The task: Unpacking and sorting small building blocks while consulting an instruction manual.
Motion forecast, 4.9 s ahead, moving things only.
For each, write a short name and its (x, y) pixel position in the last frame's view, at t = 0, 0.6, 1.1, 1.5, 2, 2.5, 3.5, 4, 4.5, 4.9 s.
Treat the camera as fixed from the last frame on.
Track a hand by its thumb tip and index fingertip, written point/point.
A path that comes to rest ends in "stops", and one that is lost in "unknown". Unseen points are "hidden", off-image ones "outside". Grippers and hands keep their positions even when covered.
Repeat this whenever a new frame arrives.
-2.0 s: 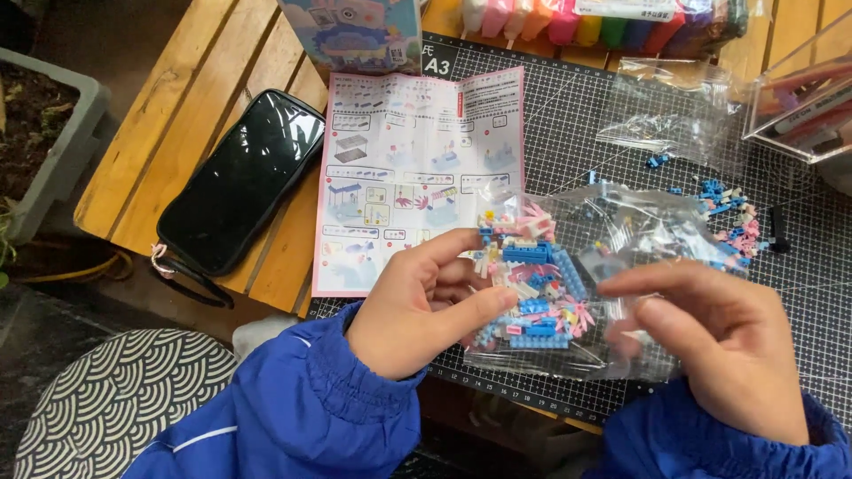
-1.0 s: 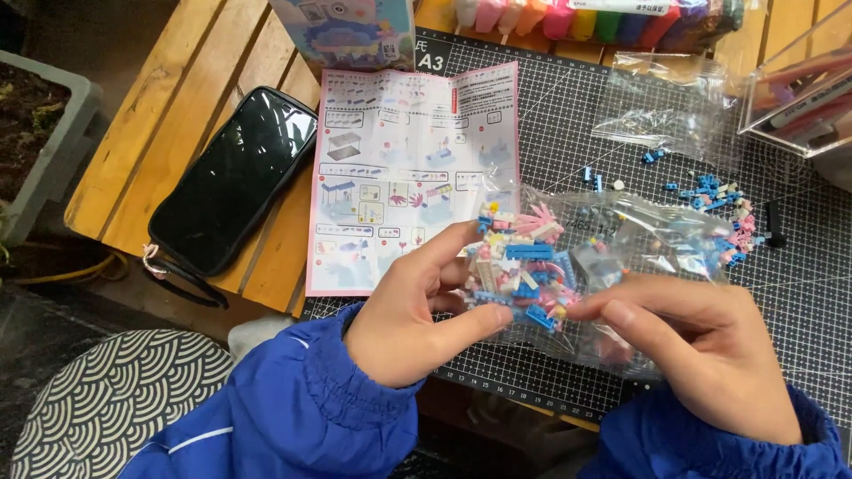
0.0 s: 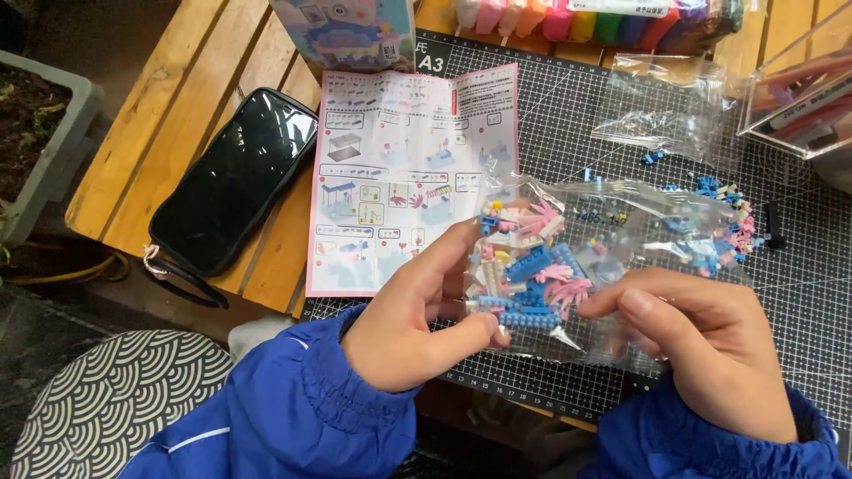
clear plastic bag of building blocks: (575, 273) (576, 277) (612, 246) (619, 245) (659, 257) (686, 265) (697, 303) (697, 299) (697, 293) (679, 272)
pink-bordered instruction sheet: (413, 177) (413, 177) (413, 177) (416, 175) (438, 140) (443, 150) (461, 171) (467, 177) (392, 181) (407, 180)
left hand: (491, 317)/(473, 216) (507, 331)/(507, 179) (352, 200)/(300, 130) (315, 200)/(298, 128) (275, 214)/(277, 115) (259, 228)/(279, 121) (258, 248)/(276, 126) (259, 250)/(279, 128) (303, 213)/(291, 124) (337, 203)/(315, 143)
right hand: (621, 290)/(587, 312) (616, 291)/(581, 315) (678, 264)/(641, 274) (683, 275)/(653, 292) unknown

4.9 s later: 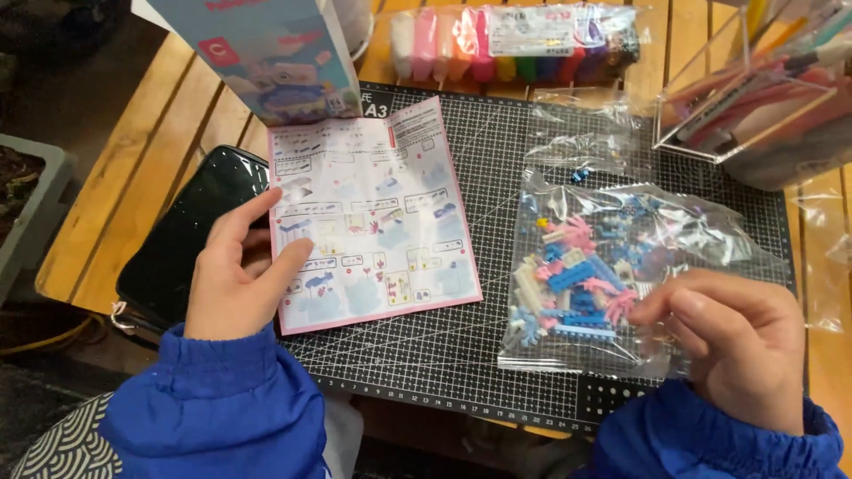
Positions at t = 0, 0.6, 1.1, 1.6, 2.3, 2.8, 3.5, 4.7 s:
clear plastic bag of building blocks: (612, 277) (583, 280) (586, 288) (588, 291) (515, 301) (505, 313) (490, 310) (392, 265)
left hand: (302, 246)/(279, 193) (480, 324)/(480, 266) (502, 363)/(487, 275) (491, 340)/(488, 301) (470, 329)/(456, 262) (465, 326)/(435, 259) (449, 319)/(433, 255) (369, 292)/(372, 230)
right hand: (676, 295)/(637, 314) (635, 292)/(602, 312) (640, 293)/(604, 314) (635, 296)/(594, 310) (623, 337)/(522, 297) (530, 328)/(517, 291) (498, 326)/(493, 307) (524, 303)/(525, 298)

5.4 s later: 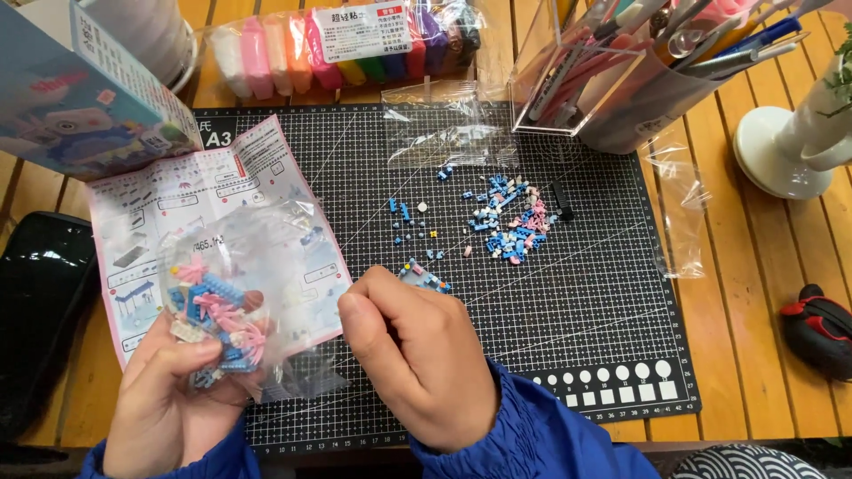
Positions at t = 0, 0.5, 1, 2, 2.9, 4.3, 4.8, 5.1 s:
clear plastic bag of building blocks: (246, 299) (199, 286) (191, 282) (197, 277) (211, 278) (215, 290) (206, 297) (198, 295)
small white brick: hidden hidden (319, 310) (438, 203) (380, 208) stops
left hand: (215, 342)/(215, 269) (181, 334)/(182, 270) (174, 327)/(167, 262) (180, 327)/(186, 269) (184, 324)/(187, 259) (186, 324)/(185, 261) (178, 329)/(168, 269) (173, 330)/(176, 277)
right hand: (351, 303)/(361, 338) (316, 325)/(301, 308) (319, 320)/(308, 310) (442, 211)/(447, 204) (407, 205)/(408, 192) (481, 230)/(484, 228) (542, 223)/(538, 225) (540, 236)/(512, 225)

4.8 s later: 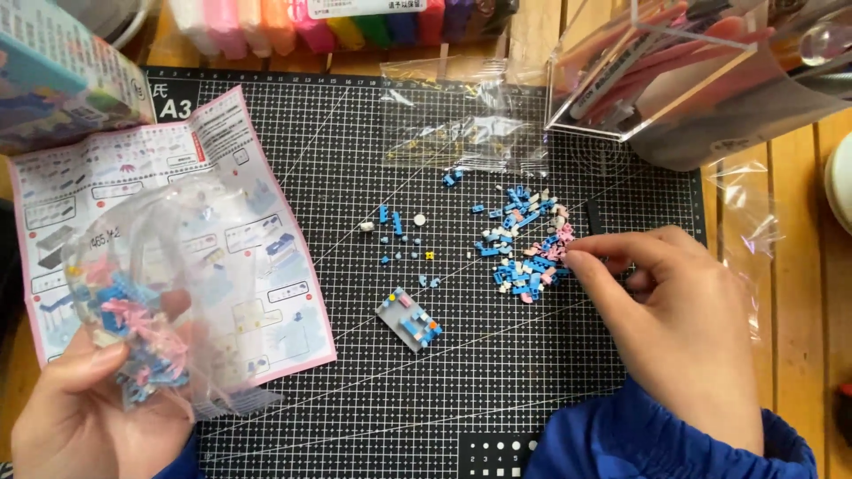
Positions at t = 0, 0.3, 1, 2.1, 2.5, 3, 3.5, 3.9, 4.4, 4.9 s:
left hand: (119, 347)/(116, 266) (117, 343)/(131, 272) (118, 344)/(138, 276) (116, 348)/(115, 276) (114, 348)/(127, 279) (116, 348)/(126, 281) (116, 354)/(128, 285) (112, 355)/(122, 283) (114, 350)/(135, 291) (113, 350)/(133, 278)
right hand: (573, 257)/(566, 256) (568, 275)/(535, 253) (582, 284)/(523, 272) (639, 287)/(569, 269) (629, 276)/(568, 252) (606, 270)/(559, 231) (586, 259)/(538, 221) (560, 270)/(507, 226) (623, 261)/(591, 204) (632, 265)/(610, 225)

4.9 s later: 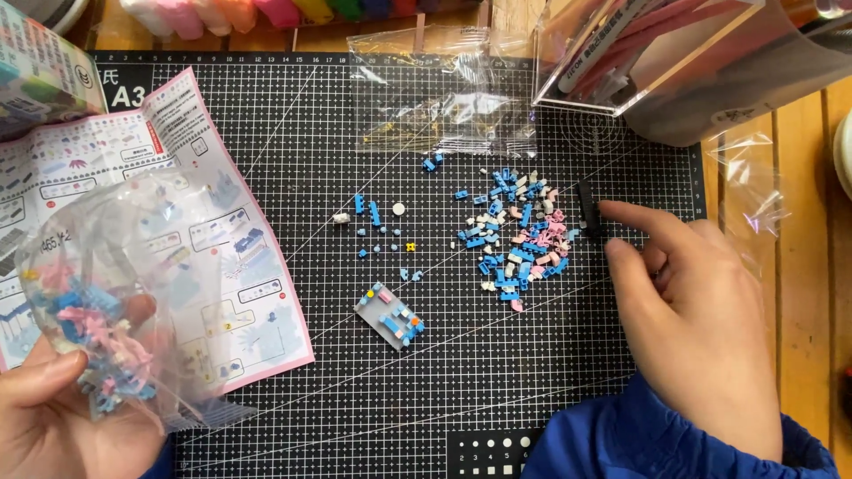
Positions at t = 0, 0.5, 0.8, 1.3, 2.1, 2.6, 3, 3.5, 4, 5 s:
long black block piece: (588, 210) (583, 221) (576, 228) stops
small pink brick: (516, 305) (516, 305) (516, 305) (516, 305) (518, 304) (533, 280) (533, 276) hidden hidden hidden
right hand: (623, 249)/(600, 207) (602, 255)/(584, 219) (594, 262)/(577, 229) (585, 281)/(593, 240) (518, 315)/(571, 331) (536, 289)/(589, 318) (494, 356)/(489, 348) (510, 297)/(495, 284) (490, 334)/(460, 292) (654, 244)/(624, 187)

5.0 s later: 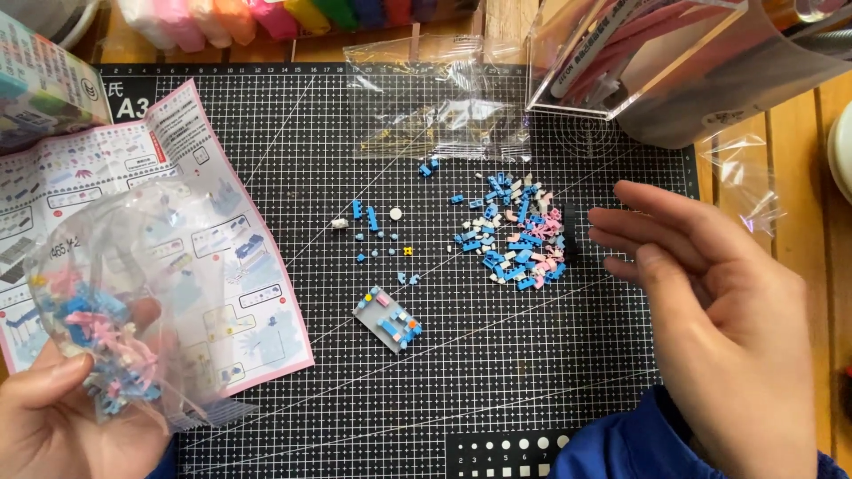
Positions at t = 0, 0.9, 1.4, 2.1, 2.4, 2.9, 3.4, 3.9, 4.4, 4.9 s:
clear plastic bag of building blocks: (126, 306) (133, 308) (376, 313) (463, 297) (448, 315) (442, 316) (481, 283) (484, 286) (690, 285) (657, 374)
left hand: (83, 360)/(100, 291) (95, 360)/(116, 287) (304, 381)/(292, 271) (386, 344)/(377, 232) (349, 356)/(393, 250) (325, 341)/(406, 255) (341, 358)/(391, 259) (334, 362)/(380, 266) (301, 349)/(354, 248) (294, 337)/(338, 263)
right hand: (647, 247)/(617, 192) (627, 238)/(607, 184) (633, 303)/(528, 195) (587, 229)/(562, 264) (575, 207)/(568, 270) (570, 205)/(565, 266) (629, 195)/(604, 253) (616, 192)/(593, 244) (487, 221)/(501, 264) (401, 253)/(423, 329)

